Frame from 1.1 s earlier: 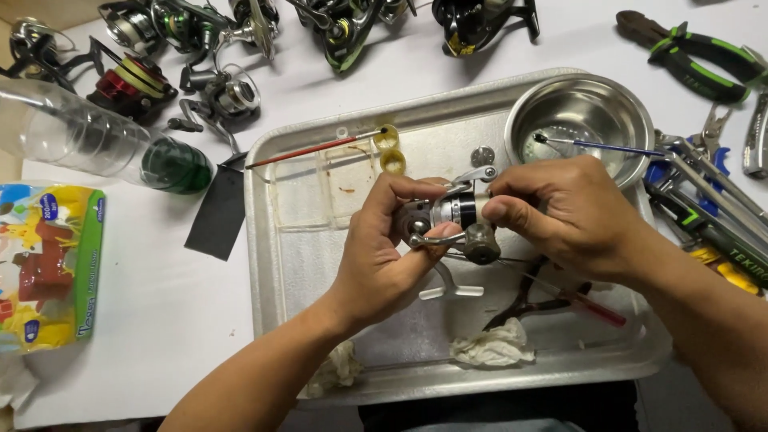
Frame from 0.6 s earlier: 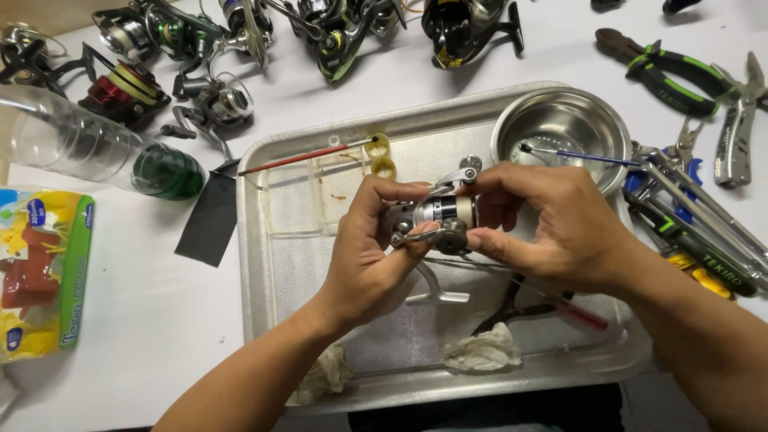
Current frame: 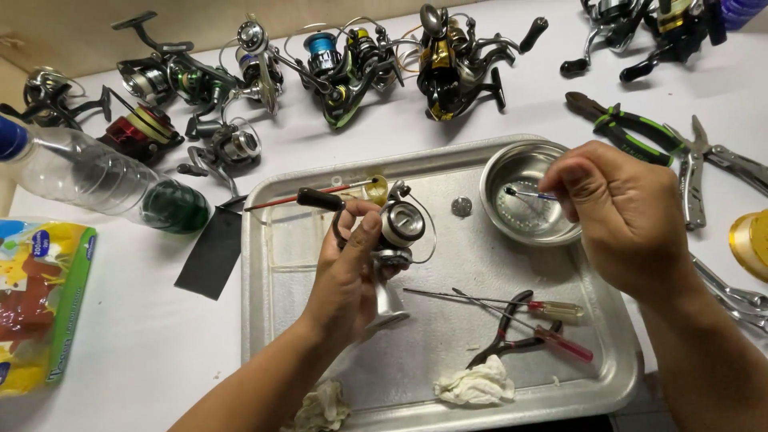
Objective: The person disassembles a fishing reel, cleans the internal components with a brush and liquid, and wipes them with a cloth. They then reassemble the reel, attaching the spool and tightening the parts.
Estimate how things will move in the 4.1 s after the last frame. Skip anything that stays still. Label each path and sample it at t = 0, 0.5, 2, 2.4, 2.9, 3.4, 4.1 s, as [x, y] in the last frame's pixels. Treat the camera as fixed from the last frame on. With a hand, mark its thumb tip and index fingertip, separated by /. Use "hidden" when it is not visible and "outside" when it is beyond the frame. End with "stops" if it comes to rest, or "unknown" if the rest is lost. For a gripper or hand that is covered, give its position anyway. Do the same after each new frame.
silver spinning fishing reel: [391, 240] [378, 250] [412, 246] [414, 246] stops
round silver drag knob: [462, 206] hidden [483, 220] [469, 235] [459, 239] [456, 240] [457, 246]
left hand: [376, 218]/[373, 218] [355, 209]/[372, 223] [421, 261]/[402, 233] [428, 259]/[408, 234] [433, 263]/[411, 236] stops
right hand: [564, 159]/[543, 190] [469, 201]/[470, 201] [492, 227]/[476, 203] [483, 248]/[468, 223] [473, 251]/[459, 238] [470, 248]/[464, 235] [466, 255]/[466, 243]

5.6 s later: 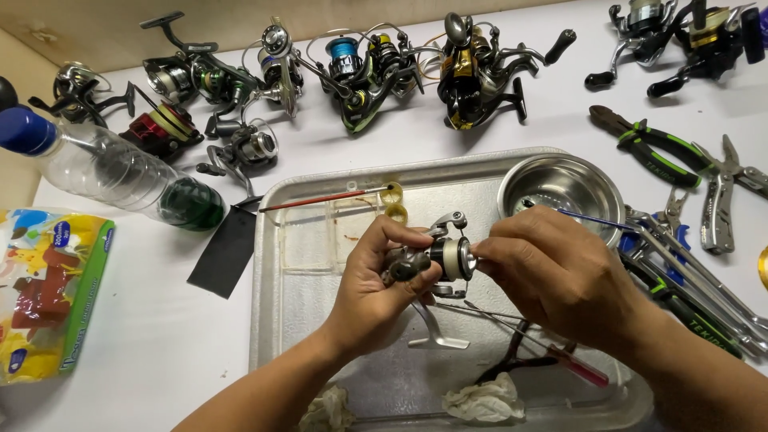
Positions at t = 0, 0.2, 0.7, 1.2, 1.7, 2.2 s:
left hand: [437, 272]/[423, 248] [438, 275]/[427, 255] [432, 270]/[422, 247] [442, 279]/[431, 255] [437, 270]/[433, 251] [423, 257]/[429, 244]
right hand: [482, 263]/[482, 246] [481, 267]/[485, 254] [483, 271]/[479, 251] [484, 261]/[492, 260] [481, 254]/[486, 274] [481, 267]/[472, 248]

